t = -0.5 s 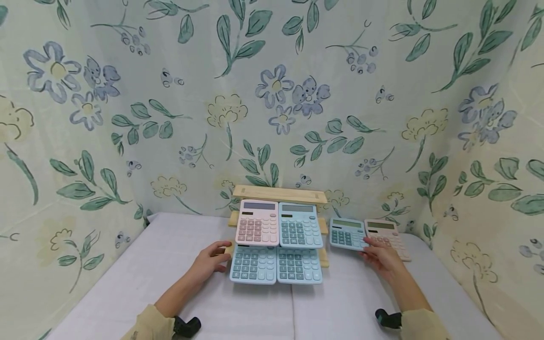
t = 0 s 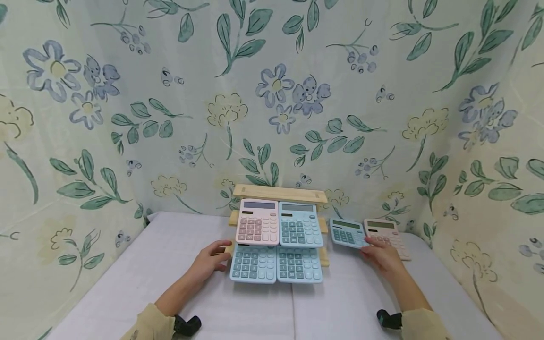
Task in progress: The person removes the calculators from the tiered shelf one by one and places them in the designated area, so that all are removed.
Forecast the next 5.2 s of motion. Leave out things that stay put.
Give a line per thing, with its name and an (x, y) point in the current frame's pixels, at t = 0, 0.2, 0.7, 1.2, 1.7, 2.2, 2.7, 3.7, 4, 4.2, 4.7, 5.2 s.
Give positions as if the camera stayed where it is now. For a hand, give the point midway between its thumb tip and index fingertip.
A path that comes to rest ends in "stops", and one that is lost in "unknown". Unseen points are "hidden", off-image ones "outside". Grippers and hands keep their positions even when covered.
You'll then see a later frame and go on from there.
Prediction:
right hand: (370, 245) (372, 247) (374, 249) (374, 250) (383, 248) (410, 248) unknown

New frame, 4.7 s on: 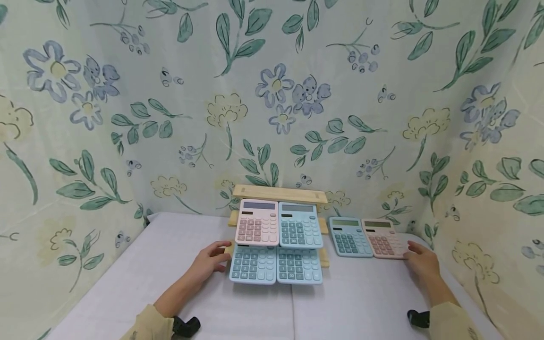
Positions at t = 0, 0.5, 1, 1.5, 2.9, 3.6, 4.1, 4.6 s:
right hand: (417, 249) (410, 244) (389, 239) (373, 239) (340, 238) (327, 240) (322, 240) (320, 239)

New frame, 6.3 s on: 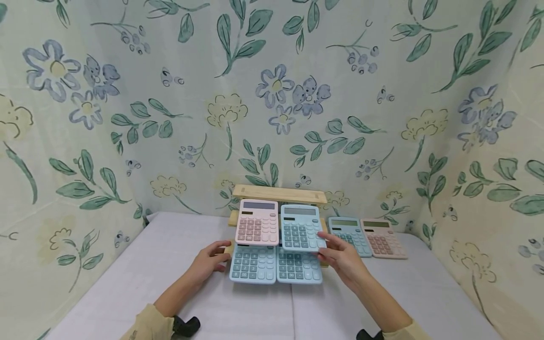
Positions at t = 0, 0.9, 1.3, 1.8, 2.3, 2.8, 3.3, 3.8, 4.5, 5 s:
light blue calculator: (303, 228) (317, 232) (327, 232) (345, 235) (362, 241) (377, 247) (388, 251) (396, 257) (404, 267) (407, 273)
right hand: (324, 242) (339, 245) (350, 245) (367, 248) (385, 256) (401, 264) (414, 269) (424, 274) (432, 284) (435, 288)

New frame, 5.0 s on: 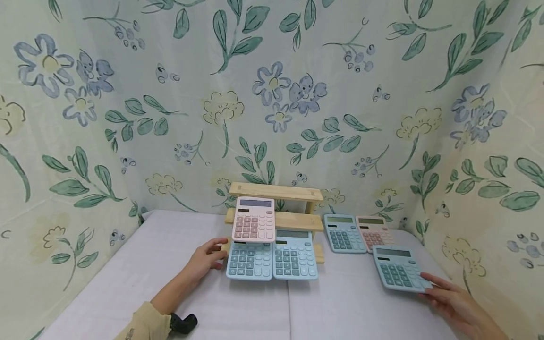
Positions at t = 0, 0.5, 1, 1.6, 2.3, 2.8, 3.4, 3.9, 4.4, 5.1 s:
right hand: (427, 283) (428, 283) (423, 279) (422, 278) (423, 279) (428, 280) (427, 279) (430, 279) (427, 272) (400, 258)

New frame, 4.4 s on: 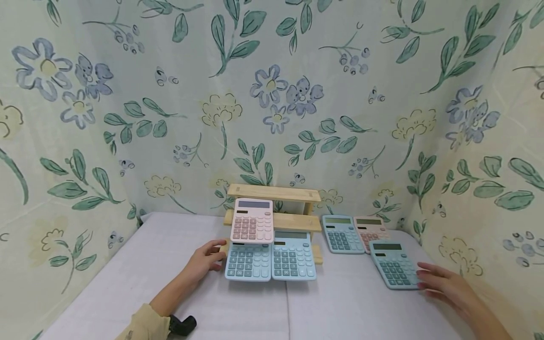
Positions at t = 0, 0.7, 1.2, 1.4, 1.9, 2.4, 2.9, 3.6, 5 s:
right hand: (424, 271) (397, 257) (380, 253) (374, 250) (358, 247) (340, 244) (324, 240) (305, 236) (278, 236)

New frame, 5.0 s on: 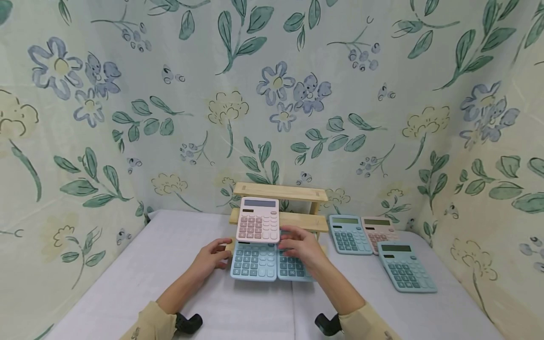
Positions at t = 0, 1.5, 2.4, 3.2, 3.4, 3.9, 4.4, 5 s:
pink calculator: (258, 220) (258, 220) (259, 221) (266, 222) (270, 222) (281, 223) (291, 224) (308, 229)
right hand: (284, 235) (276, 233) (277, 234) (285, 235) (289, 236) (301, 238) (312, 240) (330, 245)

